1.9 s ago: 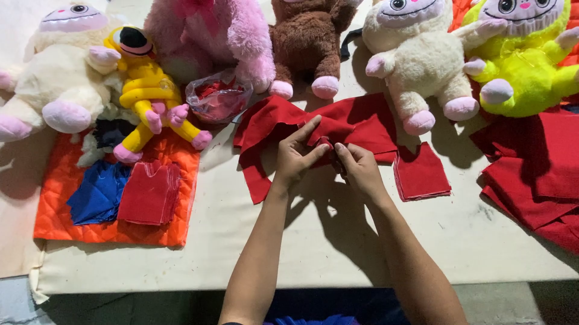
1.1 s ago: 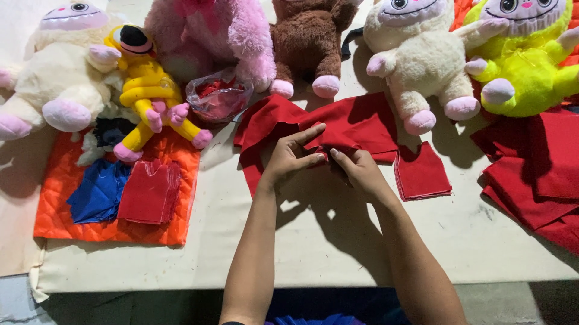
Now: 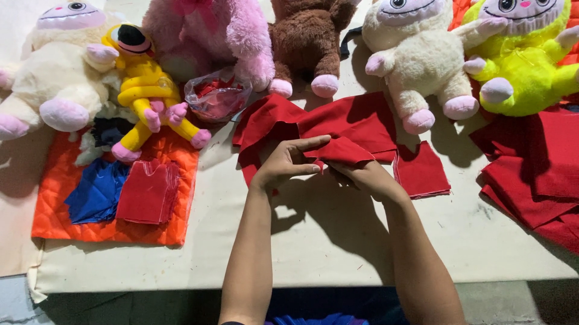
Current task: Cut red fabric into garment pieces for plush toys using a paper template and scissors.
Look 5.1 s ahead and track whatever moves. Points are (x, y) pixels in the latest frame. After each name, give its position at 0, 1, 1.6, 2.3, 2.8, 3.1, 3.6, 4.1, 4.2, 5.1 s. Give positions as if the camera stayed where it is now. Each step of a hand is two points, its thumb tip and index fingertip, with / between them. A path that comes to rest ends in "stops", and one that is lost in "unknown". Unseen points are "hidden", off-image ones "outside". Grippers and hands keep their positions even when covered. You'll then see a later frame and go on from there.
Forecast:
small red fabric garment piece: (340, 152) (333, 143) (342, 151) (338, 153) (331, 141) (320, 149) (322, 162) (317, 173) stops
small black snip scissors: (337, 172) (340, 169) (376, 133) (370, 136) (371, 139) (365, 142) (357, 140) (340, 154) (338, 154) (335, 149)
left hand: (320, 172)/(326, 136) (317, 166)/(318, 124) (313, 171)/(315, 139) (254, 88)/(260, 86) (321, 136)/(322, 135) (306, 136)/(308, 142) (318, 136)/(322, 138) (330, 152)/(335, 151) (329, 150)/(334, 149) (326, 147)/(330, 145)
right hand: (330, 164)/(335, 174) (337, 160)/(345, 173) (353, 137)/(359, 131) (346, 140)/(347, 130) (356, 143)/(358, 137) (350, 146)/(345, 136) (348, 143)/(341, 146) (347, 149)/(334, 151) (344, 150)/(332, 155) (339, 147)/(332, 146)

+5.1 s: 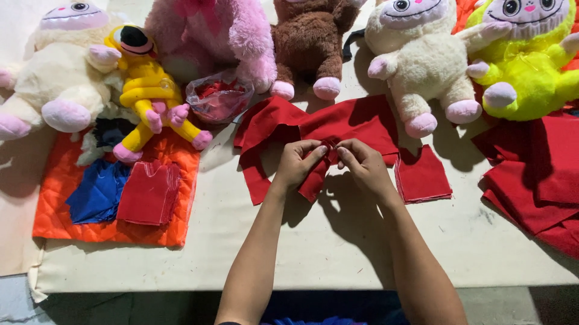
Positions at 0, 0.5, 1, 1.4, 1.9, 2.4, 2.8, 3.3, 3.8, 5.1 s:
small red fabric garment piece: (317, 172) (317, 170) (330, 140) (326, 147) (316, 141) (303, 146) (306, 149) stops
small black snip scissors: (336, 152) (337, 151) (365, 145) (364, 144) (359, 141) (332, 156) stops
left hand: (327, 149)/(331, 148) (322, 146)/(326, 144) (277, 125)/(317, 116) (335, 144)/(334, 154) (321, 142)/(316, 137) (321, 139)/(314, 139) (328, 144)/(318, 140) (326, 149)/(316, 146) (326, 148)/(316, 142) (327, 145)/(319, 142)
right hand: (340, 150)/(333, 149) (345, 144)/(337, 144) (344, 146)/(348, 143) (339, 144)/(344, 140) (345, 142)/(345, 138) (336, 145)/(323, 151) (334, 146)/(324, 153) (339, 145)/(328, 154) (339, 144)/(330, 153) (336, 147)/(327, 157)

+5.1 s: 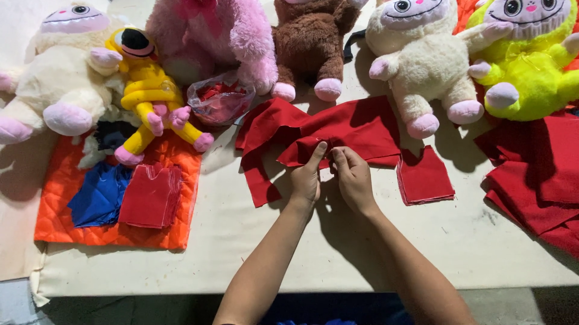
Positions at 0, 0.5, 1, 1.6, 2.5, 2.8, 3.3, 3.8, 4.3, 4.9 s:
small red fabric garment piece: (306, 151) (311, 151) (342, 179) (335, 159) (420, 184) (423, 183) (431, 197) stops
small black snip scissors: (332, 159) (349, 146) (367, 146) (363, 141) (456, 153) (450, 156) (449, 162) (416, 162) (414, 159) (393, 145)
left hand: (327, 146)/(318, 143) (336, 148)/(326, 142) (327, 160)/(334, 174) (336, 153)/(335, 153) (315, 147)/(303, 132) (316, 148)/(302, 131) (317, 147)/(303, 130) (318, 149)/(306, 131) (318, 148)/(307, 131) (339, 160)/(333, 156)
right hand: (335, 148)/(327, 158) (335, 148)/(336, 140) (361, 157)/(362, 157) (350, 148)/(355, 146) (433, 155)/(436, 152) (431, 161)/(438, 162) (441, 163)/(444, 151) (420, 171)/(426, 160) (410, 158)/(414, 152) (391, 149)/(378, 132)

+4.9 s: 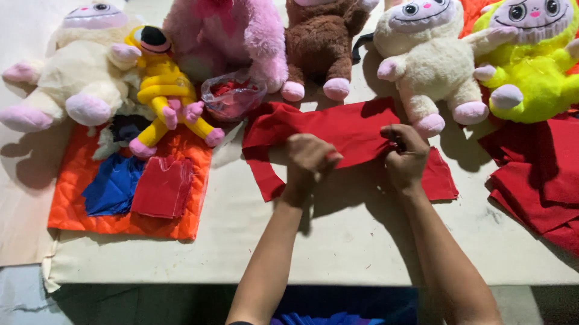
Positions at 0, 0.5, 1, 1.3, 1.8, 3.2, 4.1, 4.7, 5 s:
large red fabric sheet: (321, 129) (318, 134) (315, 128) (319, 133) (322, 137) (314, 157) (323, 163) (320, 165) (314, 167)
small black snip scissors: (394, 143) (378, 149) (392, 139) (395, 137) (396, 145) (360, 153) (362, 154) (365, 123) (366, 127)
left hand: (342, 156)/(337, 153) (288, 145)/(288, 136) (357, 164)/(347, 134) (301, 130)/(283, 110) (304, 117)/(298, 96) (366, 211)/(373, 195) (316, 174)/(302, 148) (294, 123)/(291, 115) (280, 116)/(259, 105)
right hand: (392, 147)/(380, 130) (379, 154)/(374, 142) (389, 143)/(380, 140) (394, 141)/(384, 138) (394, 146)/(384, 147) (363, 161)/(357, 139) (364, 162)/(358, 139) (364, 134)/(368, 117) (332, 125)/(338, 108)

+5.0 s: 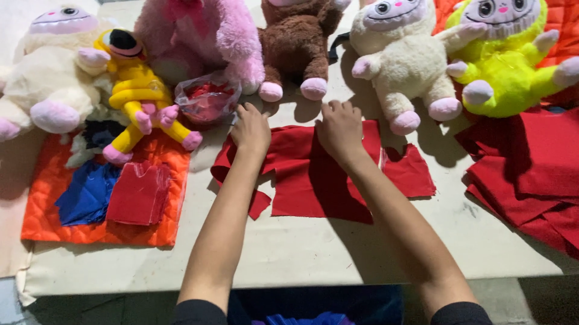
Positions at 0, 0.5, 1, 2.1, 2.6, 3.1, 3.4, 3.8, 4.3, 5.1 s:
large red fabric sheet: (303, 165) (303, 165) (308, 171) (301, 172) (294, 170) (300, 153) stops
white paper template: hidden hidden (295, 124) (311, 130) (304, 159) (302, 182) (301, 187) (303, 181) (304, 183) (306, 186)
small yellow tailor's chalk: hidden hidden (242, 99) (270, 119) (281, 118) (297, 149) (308, 169) (325, 152) (334, 147) (333, 153)
left hand: (267, 116)/(246, 106) (244, 100)/(245, 104) (297, 143)/(292, 133) (277, 119)/(274, 119) (282, 118)/(281, 117) (307, 165)/(302, 160) (312, 173)/(309, 167) (310, 179)/(301, 153) (298, 180)/(298, 161) (308, 186)/(309, 176)
right hand: (319, 124)/(324, 107) (312, 127)/(318, 118) (329, 112)/(325, 113) (331, 131)/(327, 121) (319, 165)/(315, 160) (304, 188)/(302, 174) (313, 172)/(309, 165) (337, 152)/(332, 145) (344, 146)/(343, 140) (342, 148)/(335, 144)

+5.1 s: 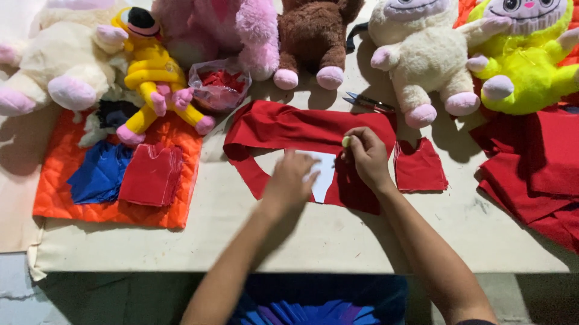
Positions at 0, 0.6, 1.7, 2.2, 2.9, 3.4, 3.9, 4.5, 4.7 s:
left hand: (319, 174)/(320, 164) (305, 145)/(313, 137) (297, 145)/(303, 138) (297, 146)/(302, 138) (298, 149)/(302, 139) (298, 151)/(302, 140) (297, 152)/(302, 139) (308, 162)/(313, 153) (314, 170)/(313, 165)
right hand: (355, 138)/(348, 134) (352, 131)/(341, 126) (316, 174)/(316, 147) (315, 173)/(315, 147) (315, 173)/(315, 145) (316, 173)/(314, 146) (316, 174)/(313, 146) (316, 173)/(311, 143) (319, 176)/(322, 137)

